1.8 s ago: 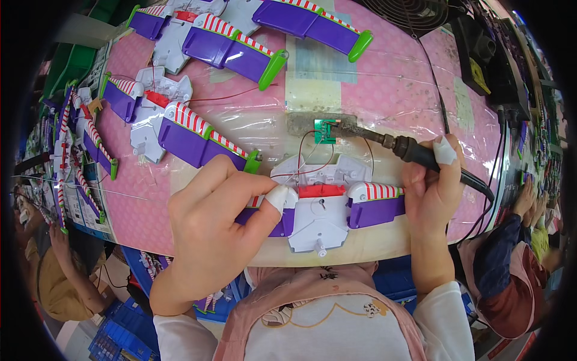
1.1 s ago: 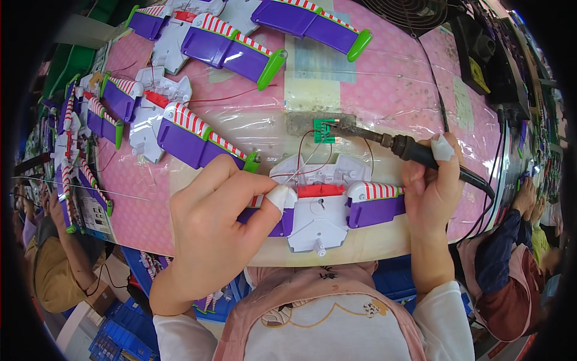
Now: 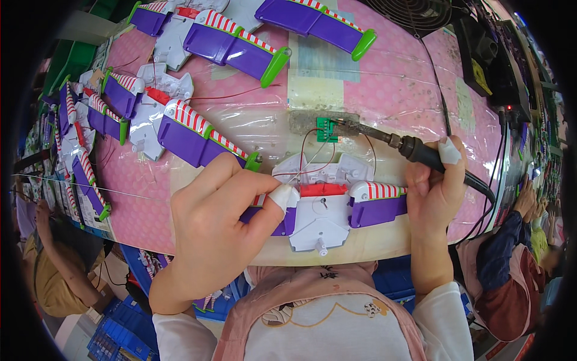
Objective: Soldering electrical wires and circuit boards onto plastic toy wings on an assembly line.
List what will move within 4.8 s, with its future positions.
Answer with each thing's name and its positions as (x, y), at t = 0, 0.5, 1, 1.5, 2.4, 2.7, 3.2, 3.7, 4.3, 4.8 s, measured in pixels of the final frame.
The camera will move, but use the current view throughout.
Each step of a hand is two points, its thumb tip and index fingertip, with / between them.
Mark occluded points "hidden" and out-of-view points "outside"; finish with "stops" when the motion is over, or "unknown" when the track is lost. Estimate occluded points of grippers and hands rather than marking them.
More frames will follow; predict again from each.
soldering iron: (409, 147) (527, 119) (510, 93) stops
solder wire: (290, 180) (226, 184) hidden hidden (145, 223) (186, 204) (284, 164) (274, 173) (293, 186) (300, 185)
purple and white toy wings: (322, 212) (322, 212) (344, 248) (208, 21) stops
purple and white toy wings: (151, 118) (151, 118) (151, 118) (151, 118) (343, 236) (330, 233) stops
left hand: (277, 193)/(272, 185) (231, 183)/(215, 178) (186, 244)/(207, 216) (175, 204)/(216, 177) (239, 234)/(203, 164) (309, 181)/(300, 170) (325, 260)/(335, 181) (283, 208)/(276, 191) (291, 230)/(282, 216) (301, 231)/(292, 220)
right hand: (448, 141)/(442, 163) (543, 132)/(539, 130) (427, 258)/(425, 249) (414, 16)/(395, 18) (289, 231)/(276, 216) (330, 259)/(318, 257) (348, 209)/(345, 198) (338, 221)/(337, 206) (330, 222)/(324, 212) (328, 225)/(323, 219)

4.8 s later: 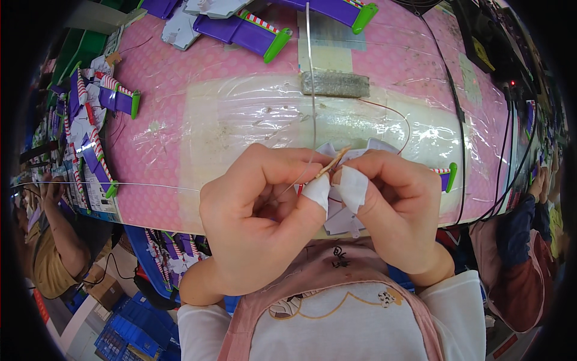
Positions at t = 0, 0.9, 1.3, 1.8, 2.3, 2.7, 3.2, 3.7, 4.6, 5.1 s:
solder wire: (314, 135) (204, 172) (332, 131) (226, 161) (176, 162) (319, 125) (318, 125) (326, 126) (231, 167) (224, 125)
left hand: (316, 186)/(307, 171) (329, 193)/(326, 183) (306, 181)/(313, 143) (330, 187)/(338, 168) (306, 156)/(296, 143) (322, 166)/(309, 148) (320, 169)/(310, 146) (321, 174)/(315, 154) (332, 173)/(343, 159) (330, 136)/(327, 97)
right hand: (345, 180)/(339, 177) (348, 176)/(349, 165) (350, 169)/(348, 164) (395, 152)/(384, 157) (397, 178)/(399, 159) (358, 165)/(357, 154) (360, 161)/(359, 159) (358, 159)/(354, 157) (368, 158)/(357, 154) (337, 66)/(356, 63)

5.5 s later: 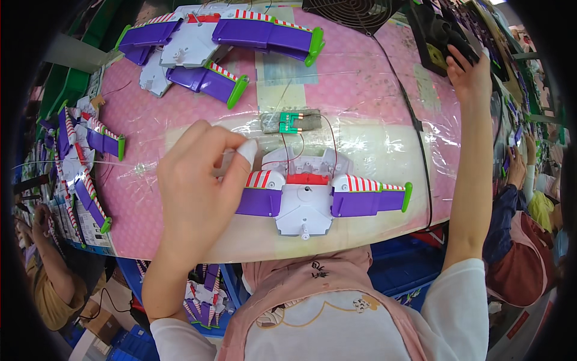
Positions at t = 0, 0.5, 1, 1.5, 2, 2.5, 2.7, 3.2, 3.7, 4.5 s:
soldering iron: (467, 54) (368, 135) (363, 136) (366, 139) (478, 100) (470, 73) stops
solder wire: (257, 134) (260, 155) (262, 156) (261, 160) (216, 145) (187, 159) (85, 278) (114, 191) hidden hidden
purple and white toy wings: (192, 41) (192, 41) (192, 41) (192, 41) (192, 41) (192, 41) (192, 41) (148, 66) (193, 25) hidden
purple and white toy wings: (305, 200) (305, 200) (305, 200) (305, 200) (305, 200) (305, 206) (223, 134) (163, 31) outside hidden
purple and white toy wings: (156, 76) (156, 76) (156, 76) (156, 76) (156, 76) (156, 76) (156, 76) (156, 76) (184, 39) hidden
purple and white toy wings: hidden hidden hidden hidden hidden hidden hidden (152, 72) (191, 32) hidden
left hand: (244, 147)/(237, 144) (243, 171)/(238, 166) (244, 172)/(239, 167) (246, 175)/(240, 170) (211, 161)/(199, 165) (192, 173)/(187, 151) (90, 190)/(106, 175) (127, 190)/(142, 183) (120, 187)/(133, 182) (138, 163)/(157, 147)
right hand: (479, 49)/(463, 44) (404, 128)/(386, 135) (396, 126)/(381, 136) (397, 125)/(384, 139) (505, 112)/(492, 108) (373, 226)/(364, 187) (341, 151)/(340, 99) (225, 79)/(246, 40) (259, 48)/(265, 4) (505, 334)/(505, 332)

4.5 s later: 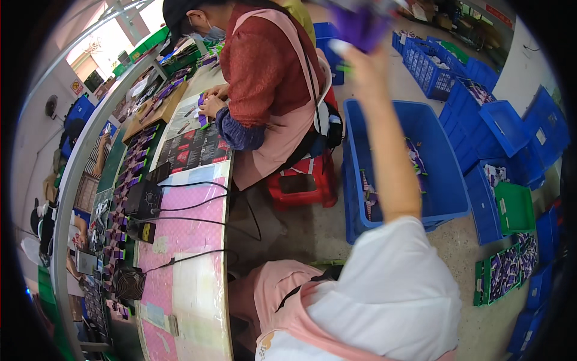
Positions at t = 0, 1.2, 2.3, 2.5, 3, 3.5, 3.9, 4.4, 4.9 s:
solder wire: hidden hidden hidden hidden outside outside outside outside (183, 352)
purple and white toy wings: hidden outside (206, 340) stops
left hand: outside outside (195, 345)/(190, 341) (192, 335)/(190, 331) (189, 352)/(186, 352) (190, 351)/(185, 351) (192, 349)/(186, 351) (198, 347)/(188, 343) (190, 344)/(186, 344)
right hand: (339, 42)/(343, 39) outside (208, 341)/(200, 344) (197, 335)/(193, 335) (192, 338)/(188, 338) (191, 342)/(192, 342) (189, 339)/(191, 341) (189, 335)/(190, 334) (185, 302)/(191, 300)

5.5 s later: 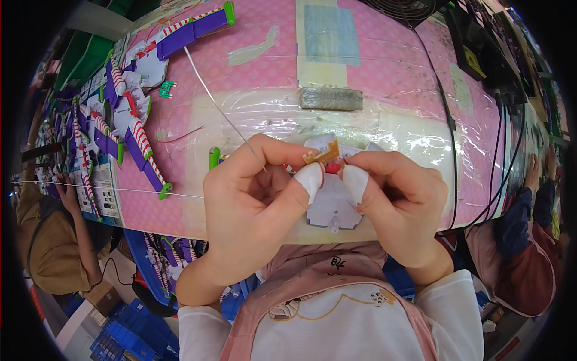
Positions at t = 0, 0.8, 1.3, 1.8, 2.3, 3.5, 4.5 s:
soldering iron: (503, 78) (503, 78) (503, 78) (503, 78) (503, 78) (502, 85) (406, 128)
solder wire: (252, 152) (258, 164) (267, 167) (220, 183) (214, 126) (255, 140) (273, 142)
left hand: (313, 171)/(306, 155) (314, 179)/(308, 164) (315, 181)/(313, 162) (318, 194)/(332, 173) (327, 133)/(326, 110) (231, 148)/(226, 146) (261, 158)/(255, 153)
right hand: (353, 177)/(350, 161) (345, 178)/(348, 175) (344, 177)/(346, 173) (360, 167)/(350, 168) (340, 74)/(359, 71) (515, 95)/(497, 82) (441, 119)/(427, 132)

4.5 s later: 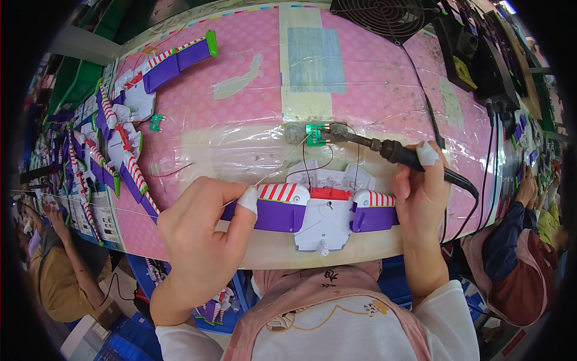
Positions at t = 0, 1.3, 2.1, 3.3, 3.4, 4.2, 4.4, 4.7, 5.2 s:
soldering iron: (393, 152) (493, 89) stops
solder wire: (260, 182) (228, 122) hidden (181, 245) (183, 240) (229, 166) (210, 192) (221, 211) (232, 226)
purple and white toy wings: (325, 218) (325, 218) outside outside outside hidden hidden hidden hidden
purple and white toy wings: (120, 147) (120, 147) (120, 147) (328, 251) (321, 255) (314, 242) stops
left hand: (249, 197)/(243, 194) (302, 143)/(300, 125) (130, 233)/(151, 219) (218, 234)/(221, 230) (219, 223)/(221, 218) (269, 203)/(271, 181) (271, 206)/(267, 184) (279, 222)/(272, 204) (287, 229)/(281, 216)
right hand: (427, 143)/(413, 156) (428, 162)/(420, 143) outside (291, 216)/(286, 208) (296, 217)/(291, 208) (319, 221)/(308, 204) (318, 217)/(313, 205) (310, 220)/(307, 208) (306, 224)/(306, 213)

